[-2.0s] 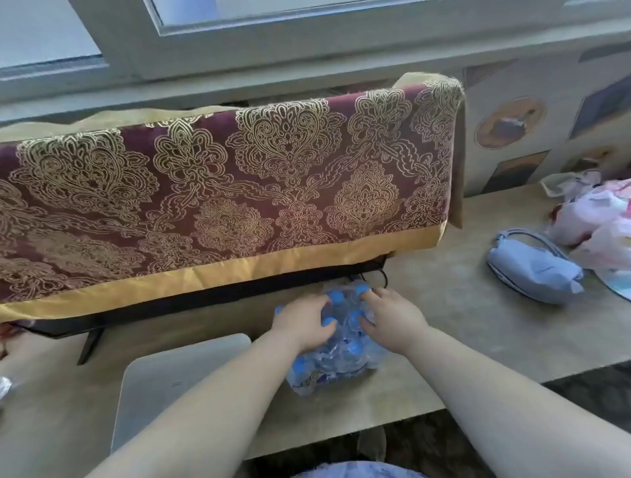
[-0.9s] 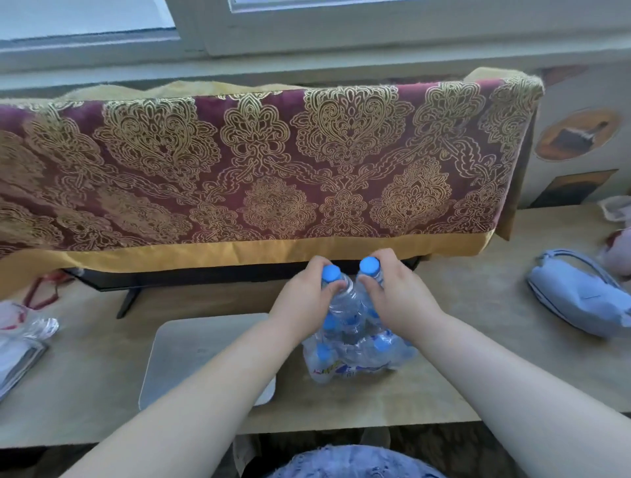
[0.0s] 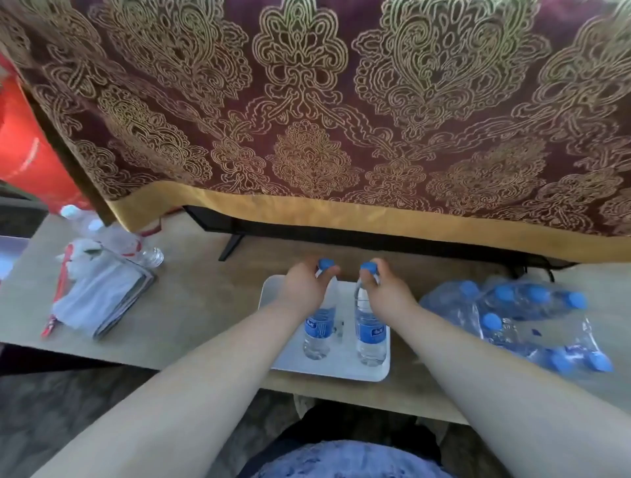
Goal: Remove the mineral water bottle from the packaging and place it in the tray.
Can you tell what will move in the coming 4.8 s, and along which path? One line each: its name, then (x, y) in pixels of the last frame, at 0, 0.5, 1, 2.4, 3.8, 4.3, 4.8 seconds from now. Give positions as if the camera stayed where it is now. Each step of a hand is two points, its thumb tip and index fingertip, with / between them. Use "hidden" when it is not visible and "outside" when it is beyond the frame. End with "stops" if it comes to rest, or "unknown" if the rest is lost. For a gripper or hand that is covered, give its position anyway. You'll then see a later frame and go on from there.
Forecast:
blue-capped water bottle: (319, 317) (338, 326) (346, 331) (352, 324) stops
blue-capped water bottle: hidden hidden hidden (487, 336) (288, 324) (299, 327) (297, 321)
left hand: (336, 263)/(326, 264) (344, 275)/(338, 276) (354, 300)/(342, 286) (504, 334)/(484, 322) (296, 265)/(286, 264) (310, 282)/(297, 278) (349, 289)/(340, 273)
right hand: (361, 268)/(365, 265) (367, 282)/(378, 285) (385, 294)/(389, 296) (549, 320)/(537, 282) (315, 266)/(333, 277) (318, 280)/(334, 289) (360, 295)/(366, 300)

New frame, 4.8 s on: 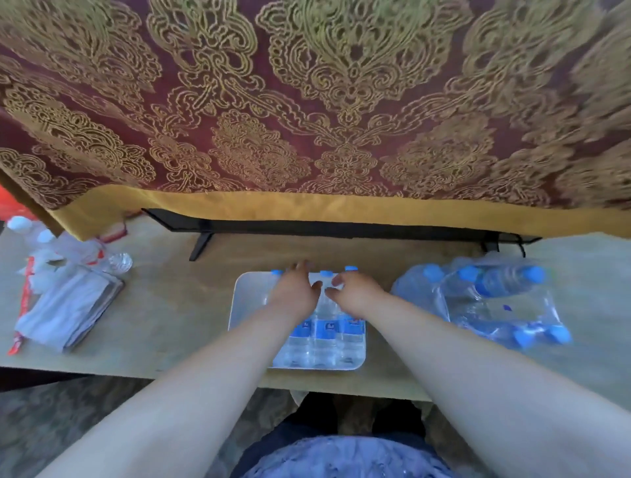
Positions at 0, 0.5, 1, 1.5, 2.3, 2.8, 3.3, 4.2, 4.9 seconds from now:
blue-capped water bottle: hidden hidden hidden (514, 290) (232, 329) (238, 316) (246, 305) (244, 313) (244, 313)
blue-capped water bottle: hidden hidden hidden (558, 289) (284, 331) (277, 332) (279, 350) (283, 309) (283, 309)
left hand: (318, 281)/(309, 264) (494, 286)/(486, 271) (457, 295)/(463, 256) (523, 260)/(499, 254) (233, 284)/(218, 290) (249, 266)/(240, 267) (255, 308)/(239, 275) (245, 340)/(231, 318) (259, 326)/(237, 322)
right hand: (328, 286)/(337, 290) (524, 273)/(526, 263) (536, 294)/(530, 257) (545, 244)/(554, 244) (263, 272)/(288, 282) (275, 271)/(290, 286) (263, 314)/(288, 285) (354, 330)/(372, 313) (341, 320)/(356, 319)

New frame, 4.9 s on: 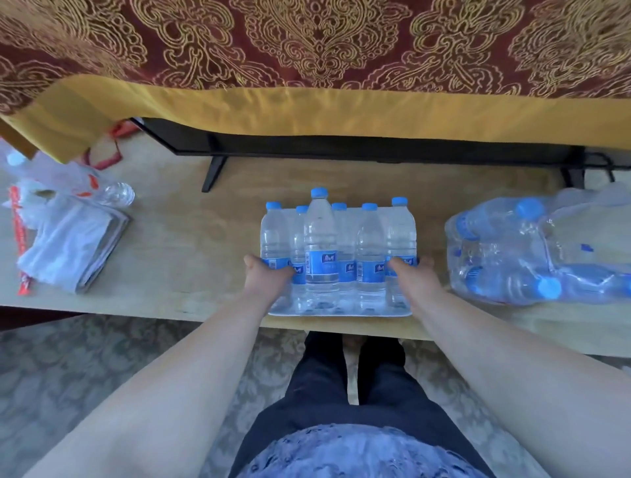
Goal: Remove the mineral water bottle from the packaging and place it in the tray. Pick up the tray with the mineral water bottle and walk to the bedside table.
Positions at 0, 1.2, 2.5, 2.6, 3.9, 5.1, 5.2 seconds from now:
white plastic tray: (339, 264) (309, 286) outside outside outside outside outside
blue-capped water bottle: (371, 261) (344, 273) outside outside outside outside outside
blue-capped water bottle: (401, 251) (377, 254) outside outside outside outside outside
blue-capped water bottle: (300, 263) (267, 285) outside outside outside outside outside
blue-capped water bottle: (344, 261) (317, 276) outside outside outside outside outside
blue-capped water bottle: (275, 256) (237, 277) outside outside outside outside outside
blue-capped water bottle: (321, 252) (291, 278) outside outside outside outside outside
left hand: (292, 268)/(266, 264) (245, 290)/(229, 275) outside outside outside outside outside
right hand: (388, 262)/(403, 261) (366, 259)/(388, 256) outside outside outside outside outside

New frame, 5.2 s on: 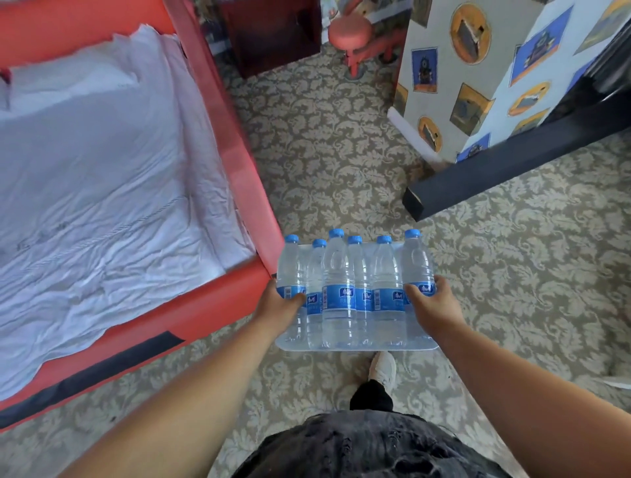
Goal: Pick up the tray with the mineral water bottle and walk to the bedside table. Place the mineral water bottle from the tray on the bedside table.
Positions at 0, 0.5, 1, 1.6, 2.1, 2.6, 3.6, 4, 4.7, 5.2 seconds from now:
white plastic tray: (356, 299) (359, 229) (339, 153) (334, 92) (330, 59) (302, 30) outside outside outside outside
blue-capped water bottle: (387, 293) (391, 196) (356, 104) (349, 33) outside outside outside outside outside outside
blue-capped water bottle: (418, 281) (412, 196) (381, 115) (369, 52) (359, 16) outside outside outside outside outside
blue-capped water bottle: (314, 295) (328, 208) (304, 115) (306, 45) (307, 14) outside outside outside outside outside
blue-capped water bottle: (361, 293) (367, 206) (339, 116) (335, 48) (332, 14) outside outside outside outside outside
blue-capped water bottle: (291, 285) (304, 211) (286, 124) (289, 57) (291, 30) outside outside outside outside outside
blue-capped water bottle: (339, 290) (349, 196) (320, 102) (319, 31) outside outside outside outside outside outside
left hand: (302, 296)/(298, 284) (317, 215)/(309, 208) (297, 125)/(288, 124) (298, 53)/(295, 51) (301, 26)/(293, 26) outside outside outside outside outside
right hand: (407, 287)/(422, 284) (405, 195)/(417, 194) (371, 103)/(381, 109) (360, 40)/(371, 46) (352, 6)/(361, 6) outside outside outside outside outside

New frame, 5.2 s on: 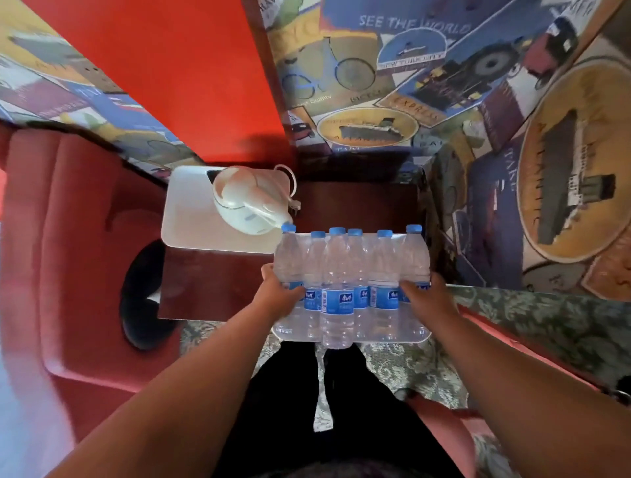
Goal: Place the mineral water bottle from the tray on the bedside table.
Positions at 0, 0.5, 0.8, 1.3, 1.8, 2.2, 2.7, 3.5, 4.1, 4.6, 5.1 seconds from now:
white plastic tray: (352, 290) (355, 274) (355, 266) stops
blue-capped water bottle: (385, 289) (383, 275) (381, 268) (380, 268) (380, 271) (378, 270) (380, 273) (153, 214) (180, 173) (183, 168) (189, 166)
blue-capped water bottle: (415, 278) (410, 273) (409, 266) (406, 258) stops
blue-capped water bottle: (314, 290) (322, 271) (322, 265) (322, 273) stops
blue-capped water bottle: (359, 288) (361, 273) (359, 266) (358, 261) stops
blue-capped water bottle: (289, 275) (301, 259) stops
blue-capped water bottle: (337, 290) (342, 270) (341, 270) (343, 273) (338, 276) (335, 280) (314, 286) (124, 208) (148, 171) (157, 168) (159, 168)
left hand: (303, 289)/(280, 271) (312, 269)/(293, 257) (316, 264)/(295, 254) (362, 250)/(333, 235) (341, 232)/(337, 243) (330, 233)/(329, 236) (297, 241)/(296, 243) (114, 188)/(94, 184) (139, 159)/(127, 160) (142, 159)/(133, 166) (240, 253)/(231, 259)
right hand: (400, 282)/(413, 276) (396, 274)/(406, 270) (396, 265)/(405, 265) (373, 235)/(388, 215) (383, 234)/(388, 232) (369, 229)/(388, 220) (375, 242)/(386, 236) (135, 205)/(142, 193) (166, 169)/(161, 159) (171, 177)/(165, 149) (311, 261)/(308, 258)

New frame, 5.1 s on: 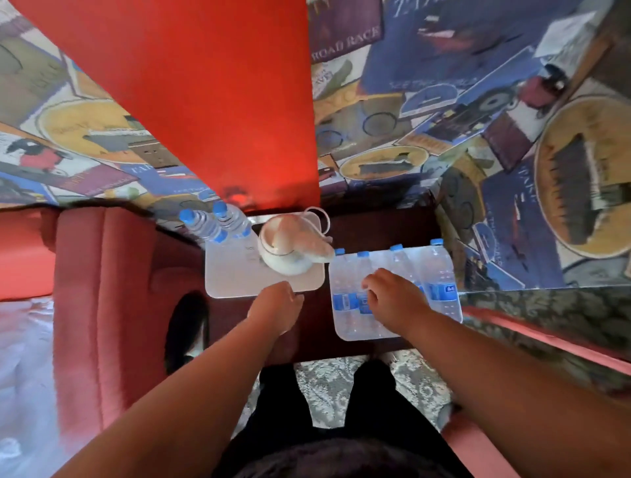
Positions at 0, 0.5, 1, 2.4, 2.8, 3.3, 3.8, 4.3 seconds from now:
blue-capped water bottle: (366, 295) (366, 295) (375, 296) (134, 269) (133, 301) stops
blue-capped water bottle: (406, 276) (406, 276) (413, 294) (242, 261) (248, 262) (252, 258) stops
left hand: (300, 295)/(291, 302) (381, 265)/(362, 254) (375, 252)/(365, 252) (177, 258)/(174, 260) (186, 287)/(190, 278) (176, 326)/(170, 320) (236, 331)/(229, 330) (250, 323)/(249, 326)
right hand: (371, 291)/(365, 289) (414, 266)/(417, 255) (394, 251)/(402, 246) (216, 260)/(221, 254) (212, 264)/(216, 254) (183, 263)/(188, 238) (216, 315)/(216, 307) (220, 304)/(211, 299)

